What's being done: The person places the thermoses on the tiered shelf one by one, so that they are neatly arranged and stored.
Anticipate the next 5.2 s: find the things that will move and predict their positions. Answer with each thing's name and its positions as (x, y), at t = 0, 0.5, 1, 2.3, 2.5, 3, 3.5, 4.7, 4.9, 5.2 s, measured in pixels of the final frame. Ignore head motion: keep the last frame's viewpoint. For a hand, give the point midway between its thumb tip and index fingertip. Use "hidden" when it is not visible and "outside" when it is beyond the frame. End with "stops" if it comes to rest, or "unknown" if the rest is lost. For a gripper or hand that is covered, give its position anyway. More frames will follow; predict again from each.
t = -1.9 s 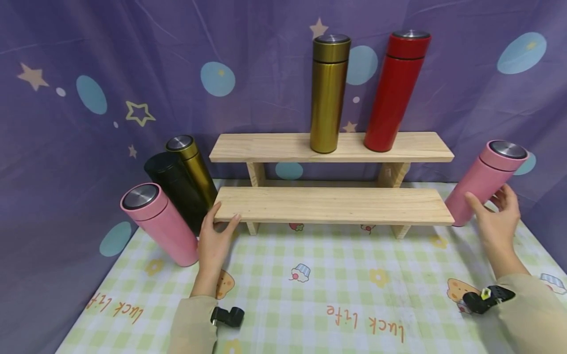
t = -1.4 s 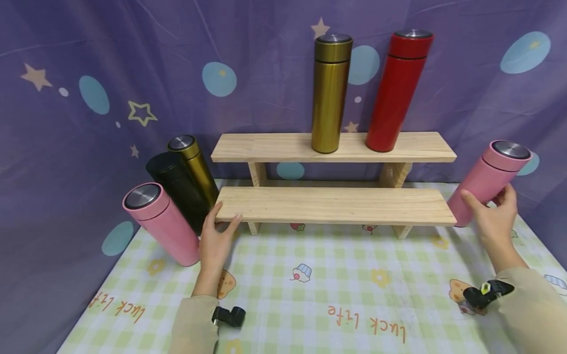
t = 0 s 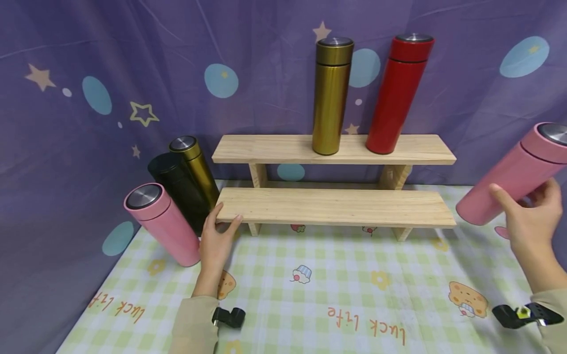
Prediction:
pink thermos: (516, 173) (515, 171) (498, 172) (429, 162) (415, 162) (385, 157) (359, 155) (320, 133) (314, 128) (305, 122)
right hand: (505, 178) (507, 175) (484, 179) (412, 169) (400, 167) (371, 162) (347, 157) (311, 133) (305, 129) (295, 122)

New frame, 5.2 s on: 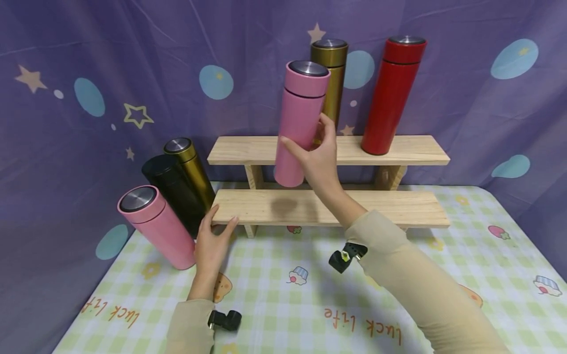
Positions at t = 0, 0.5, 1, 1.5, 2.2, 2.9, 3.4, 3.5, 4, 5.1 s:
pink thermos: (300, 123) (286, 113) (274, 103) (270, 100) (269, 99) (264, 98) stops
right hand: (290, 124) (278, 113) (268, 104) (264, 101) (263, 101) (259, 98) (258, 97) (258, 97) (260, 99) (275, 119)

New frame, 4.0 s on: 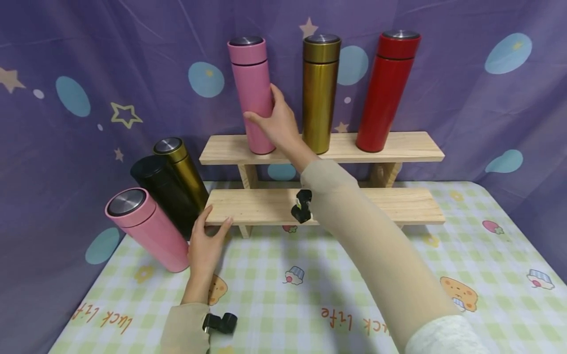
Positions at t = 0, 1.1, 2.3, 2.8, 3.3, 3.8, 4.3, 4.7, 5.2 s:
right hand: (252, 97) (267, 118) (319, 170) (344, 187) (366, 192) (398, 190) (421, 190) (433, 191) (440, 196)

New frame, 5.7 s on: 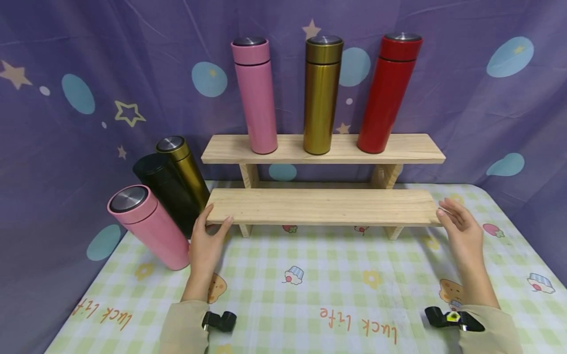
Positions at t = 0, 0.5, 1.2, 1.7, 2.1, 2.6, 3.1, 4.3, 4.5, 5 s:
left hand: (215, 210) (215, 210) (215, 210) (215, 212) (210, 222) (198, 241) (169, 259) (138, 242) (142, 239) (148, 231)
right hand: (434, 204) (428, 206) (420, 211) stops

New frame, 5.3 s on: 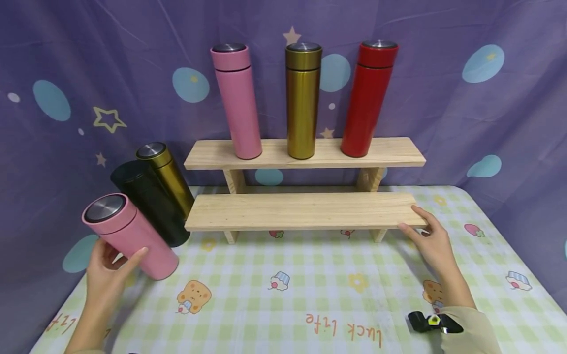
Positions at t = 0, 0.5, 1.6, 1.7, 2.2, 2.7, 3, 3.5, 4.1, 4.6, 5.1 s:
pink thermos: (132, 236) (135, 235) (151, 225) (157, 223) (190, 216) (210, 209) (219, 202) (242, 188) (273, 177) (297, 169) (324, 169)
left hand: (128, 239) (130, 238) (150, 229) (155, 228) (185, 219) (206, 213) (215, 207) (236, 193) (268, 183) (290, 170) (314, 171)

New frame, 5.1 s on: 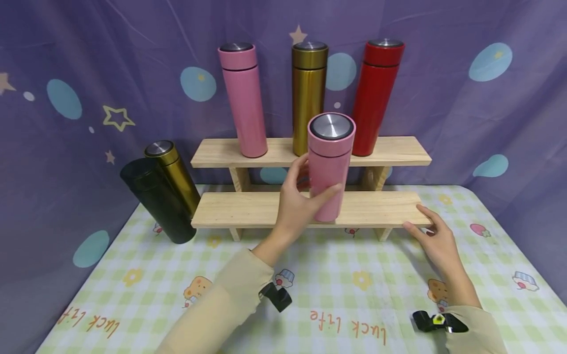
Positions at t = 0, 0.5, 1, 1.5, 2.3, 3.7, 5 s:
pink thermos: (330, 167) (352, 164) (365, 159) (375, 163) (385, 169) (390, 171) (389, 172)
left hand: (320, 169) (343, 166) (356, 160) (365, 162) (374, 168) (375, 170) (333, 200)

